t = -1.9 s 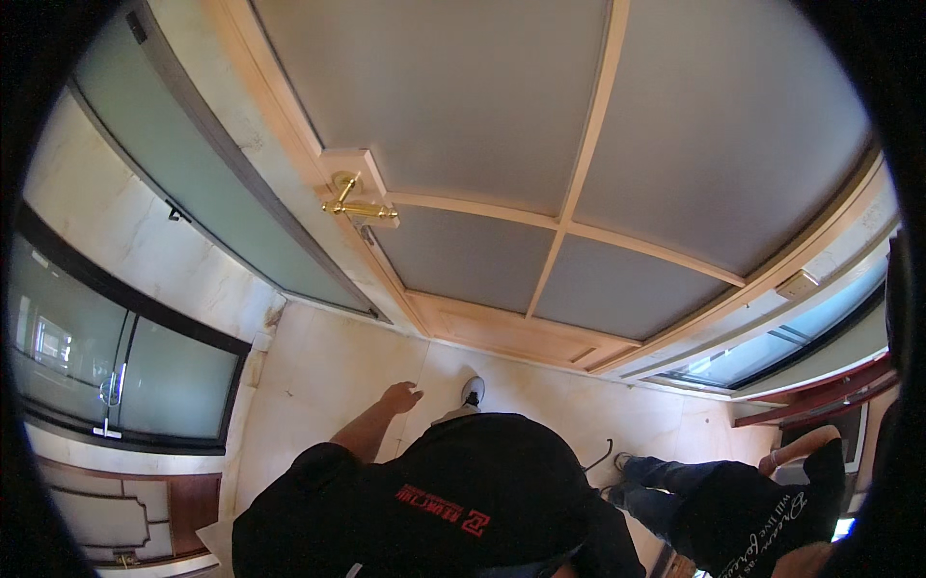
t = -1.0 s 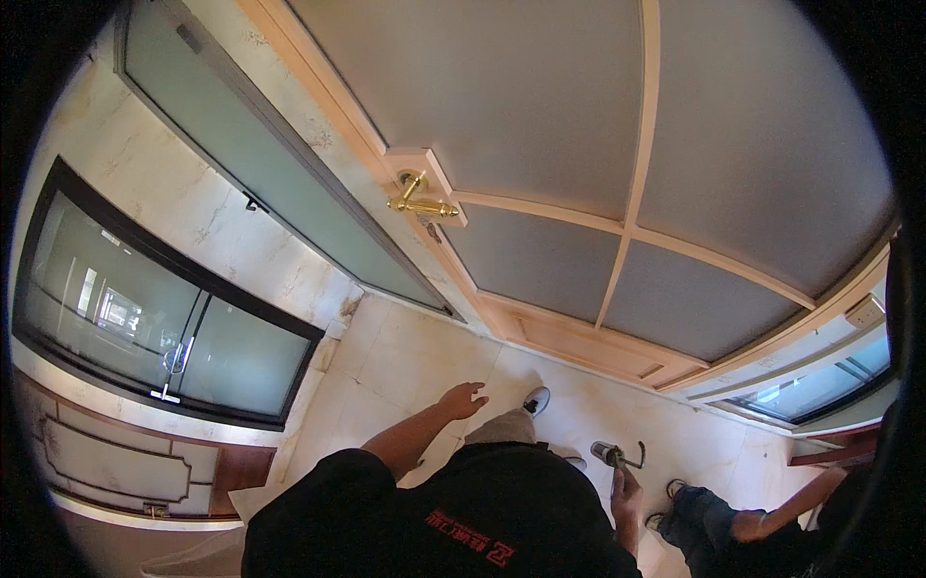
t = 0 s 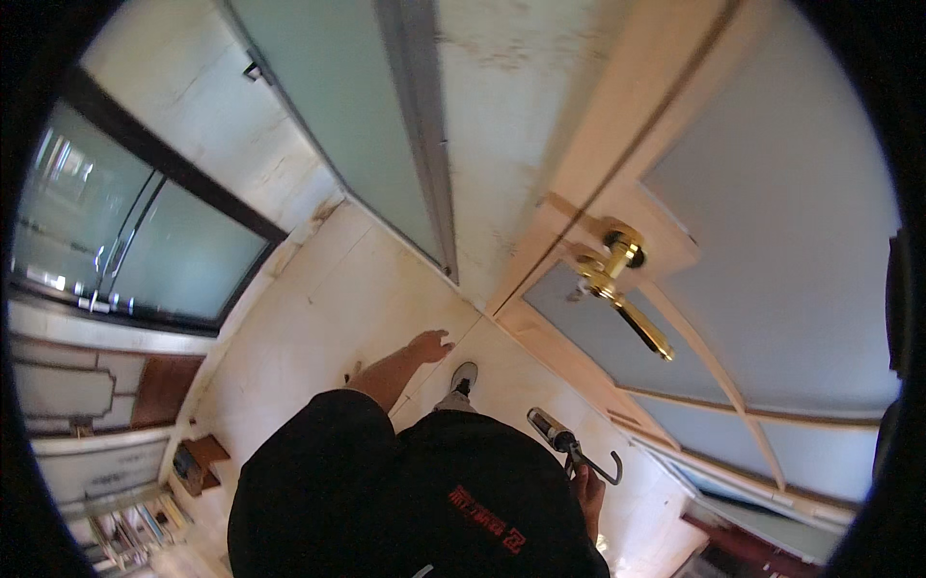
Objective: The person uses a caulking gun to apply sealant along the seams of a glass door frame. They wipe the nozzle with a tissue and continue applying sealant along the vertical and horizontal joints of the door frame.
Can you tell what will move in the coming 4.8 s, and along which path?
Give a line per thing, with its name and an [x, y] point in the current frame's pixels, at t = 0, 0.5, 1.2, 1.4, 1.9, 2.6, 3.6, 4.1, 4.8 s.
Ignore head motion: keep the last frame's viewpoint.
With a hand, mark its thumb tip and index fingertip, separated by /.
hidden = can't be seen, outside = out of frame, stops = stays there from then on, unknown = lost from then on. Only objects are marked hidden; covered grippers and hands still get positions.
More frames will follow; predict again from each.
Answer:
metal caulking gun with sealant tube: [557, 435] [526, 389] [413, 343] [350, 361] [357, 355] [386, 356] [504, 372] [566, 378] [574, 416]
left hand: [451, 348]/[442, 337] [336, 307]/[394, 283] [348, 381]/[350, 386] [335, 409]/[342, 412] [510, 491]/[522, 493] [540, 496]/[545, 500] outside [266, 577]/[276, 577] outside
right hand: [580, 468]/[570, 470] [567, 419]/[565, 414] [437, 346]/[447, 337] [366, 344]/[367, 332] [349, 330]/[343, 328] [387, 342]/[380, 339] [457, 367]/[448, 352] [581, 373]/[575, 349] [599, 418]/[599, 403]

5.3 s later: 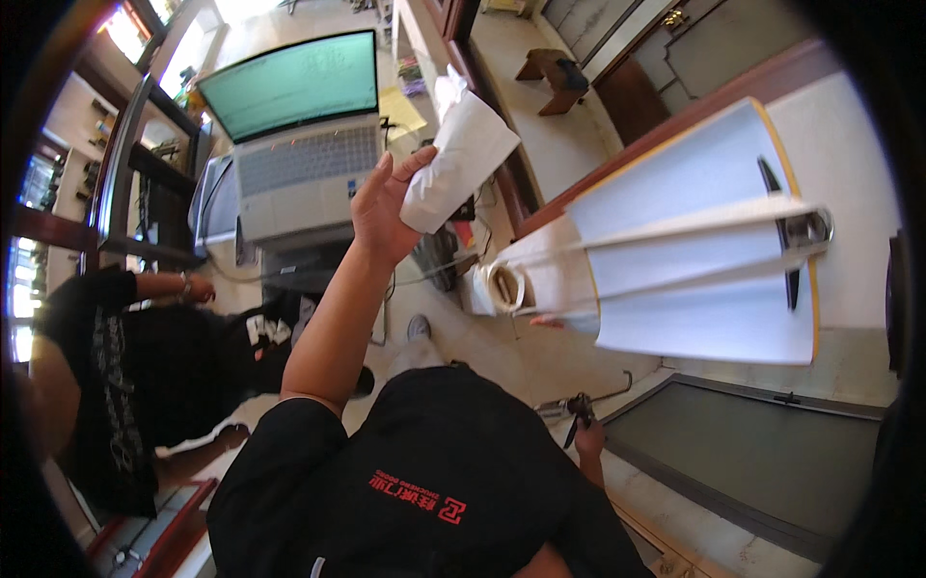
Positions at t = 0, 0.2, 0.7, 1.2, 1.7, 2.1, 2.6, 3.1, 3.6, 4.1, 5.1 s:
metal caulking gun with sealant tube: [572, 407] [569, 402] [601, 426] [670, 440] [678, 406] [690, 372] [717, 381] [733, 381] [753, 335] [766, 312] [755, 313]
white tissue: [459, 162] [486, 284] [624, 439] [665, 442] [683, 411] [693, 362] [705, 348] [739, 384] [765, 340] [768, 318] [761, 321]
left hand: [381, 155]/[434, 152] [397, 254]/[470, 262] [610, 404]/[618, 416] [668, 380]/[676, 415] [683, 402]/[685, 398] [689, 350]/[681, 351] [711, 319]/[699, 333] [744, 368]/[742, 366] [765, 329]/[764, 339] [761, 271]/[769, 287] [772, 315]/[769, 297]
right hand: [579, 420]/[583, 427] [579, 417]/[582, 426] [608, 439]/[587, 443] [652, 441]/[644, 453] [665, 412]/[653, 411] [681, 375]/[670, 380] [710, 384]/[702, 393] [727, 383]/[718, 388] [751, 342]/[744, 341] [763, 319]/[755, 320] [752, 323]/[745, 323]

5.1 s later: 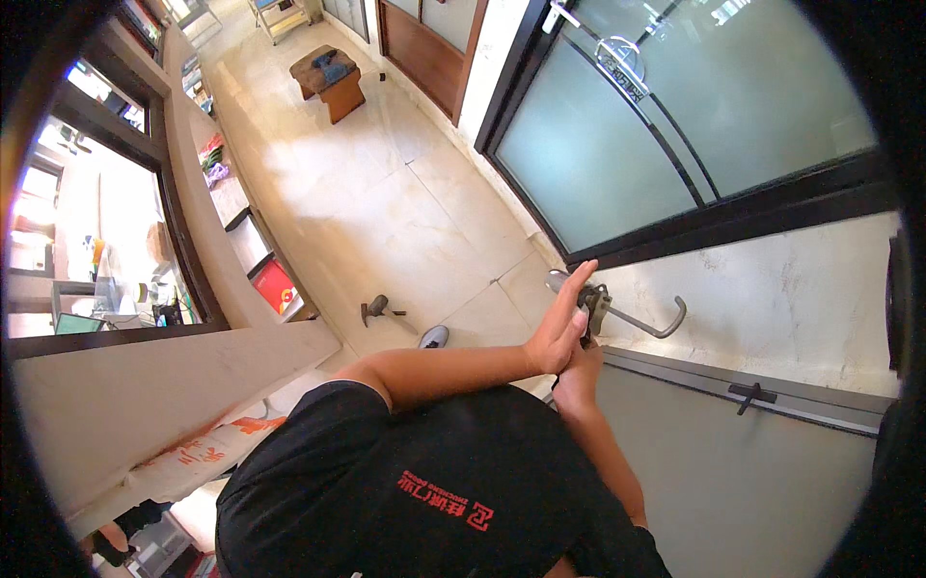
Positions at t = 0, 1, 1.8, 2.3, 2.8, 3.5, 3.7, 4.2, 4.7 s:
metal caulking gun with sealant tube: [586, 296] [532, 282] [532, 268] [518, 276] [513, 266] [536, 274] [562, 287] [576, 297] [573, 290]
white tissue: [583, 321] hidden hidden hidden hidden [542, 314] [552, 326] [563, 343] [579, 328]
left hand: [582, 316]/[589, 265] [568, 350]/[583, 267] [553, 342]/[565, 258] [543, 360]/[559, 269] [533, 337]/[543, 256] [487, 314]/[543, 266] [417, 233]/[522, 232] [393, 204]/[515, 198] [527, 296]/[572, 243]
right hand: [576, 323]/[567, 323] [560, 325]/[544, 315] [566, 317]/[547, 310] [549, 323]/[530, 326] [561, 338]/[533, 347] [535, 321]/[531, 326] [558, 321]/[550, 332] [574, 338]/[561, 353] [545, 320]/[540, 323]

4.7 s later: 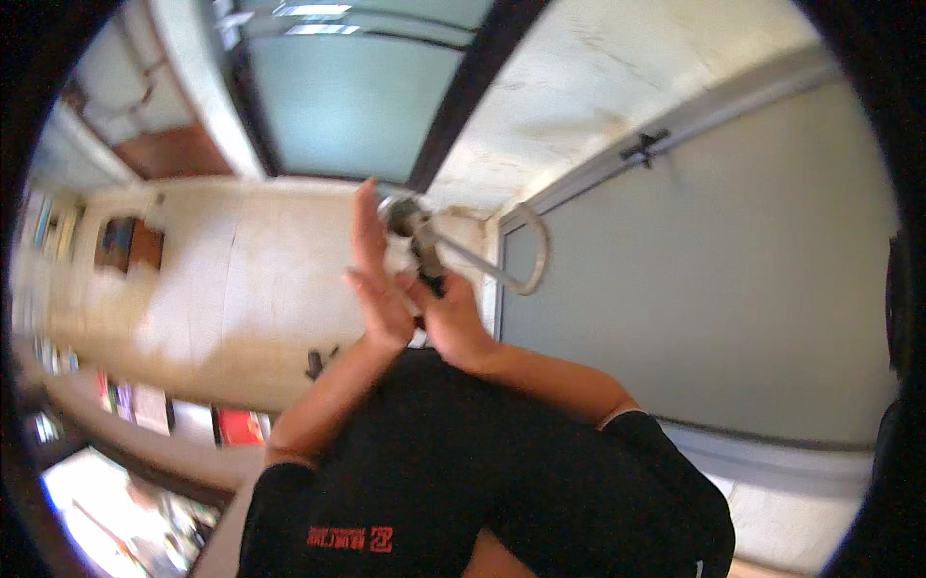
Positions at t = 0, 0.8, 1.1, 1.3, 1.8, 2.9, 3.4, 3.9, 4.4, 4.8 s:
metal caulking gun with sealant tube: [407, 221] [477, 191] [470, 180] [465, 182] [406, 168] [342, 217] [334, 302] [380, 424] [415, 424] [420, 429]
white tissue: [444, 245] [454, 212] [439, 202] [380, 209] [262, 253] [288, 362] [376, 470] [479, 514] [523, 495] [533, 477]
left hand: [348, 282]/[358, 190] [441, 221]/[448, 227] [417, 204]/[424, 209] [365, 214]/[373, 216] [254, 265]/[256, 260] [304, 385]/[291, 379] [383, 486]/[381, 487] [491, 517]/[488, 524] [526, 498]/[527, 503] [541, 470]/[540, 480]
right hand: [404, 270]/[408, 274] [463, 221]/[461, 232] [476, 223]/[476, 245] [494, 232]/[493, 245] [540, 187]/[524, 212] [426, 130]/[427, 140] [381, 180]/[359, 182] [329, 309]/[332, 304] [333, 330]/[330, 343] [318, 360]/[328, 348]

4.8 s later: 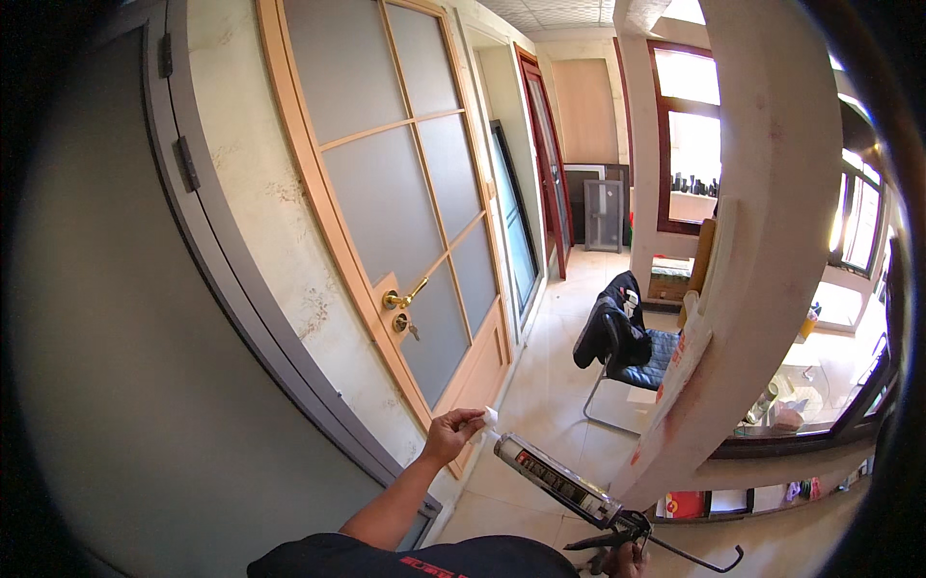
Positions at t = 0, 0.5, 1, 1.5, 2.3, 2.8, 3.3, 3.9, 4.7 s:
metal caulking gun with sealant tube: [560, 484] [583, 490] [595, 490] [603, 480] [582, 479] [553, 415] [543, 373] [562, 354] [557, 357]
white tissue: [488, 420] [509, 422] [539, 419] [514, 423] [494, 435] [500, 403] [477, 396] [482, 354] [480, 354]
left hand: [481, 423]/[483, 415] [508, 423]/[509, 415] [533, 424]/[535, 416] [509, 426]/[511, 419] [489, 440]/[495, 428] [497, 399]/[501, 398] [472, 390]/[478, 393] [479, 344]/[464, 351] [477, 345]/[460, 351]
right hand: [624, 541]/[613, 550] [644, 550]/[632, 562] [640, 559]/[632, 564] [638, 558]/[632, 558] [622, 525]/[619, 535] [584, 443]/[581, 456] [568, 380]/[566, 400] [567, 354]/[580, 369] [567, 353]/[581, 367]

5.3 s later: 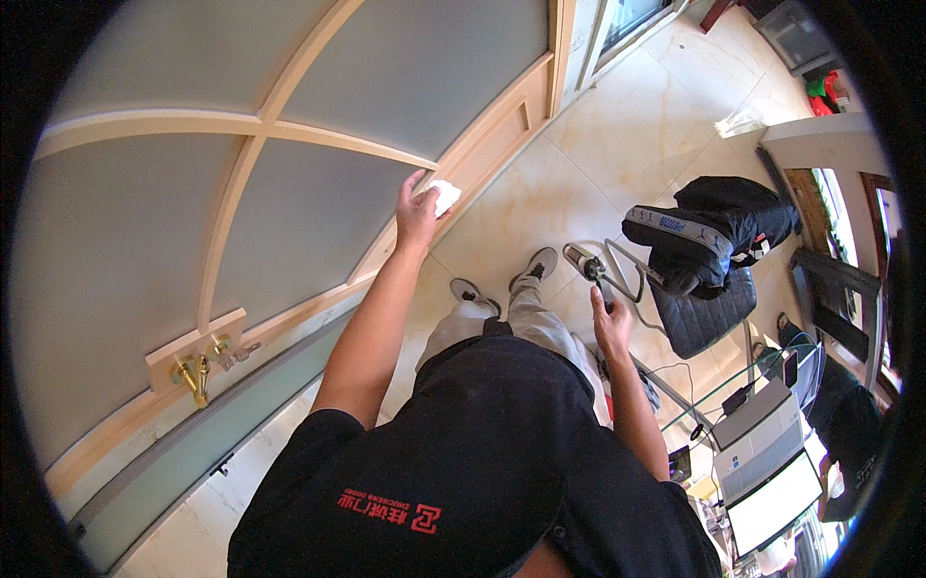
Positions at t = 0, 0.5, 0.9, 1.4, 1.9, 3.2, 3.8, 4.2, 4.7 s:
metal caulking gun with sealant tube: [587, 264] [577, 261] [549, 302] [496, 347] [472, 347] [383, 283] [333, 291] [326, 291] [341, 287]
white tissue: [443, 197] [458, 217] [490, 245] [464, 282] [424, 338] [369, 283] [347, 273] [340, 273] [356, 269]
left hand: [438, 189]/[420, 169] [454, 214]/[462, 202] [487, 230]/[502, 239] [486, 283]/[495, 310] [434, 283]/[459, 304] [298, 236]/[357, 240] [269, 243]/[330, 262] [258, 250]/[322, 266] [281, 244]/[340, 260]
right hand: [593, 290]/[601, 312] [588, 298]/[587, 310] [541, 369]/[538, 376] [490, 437]/[493, 437] [469, 435]/[496, 406] [412, 380]/[439, 355] [386, 384]/[405, 359] [384, 386]/[406, 360] [389, 386]/[413, 365]

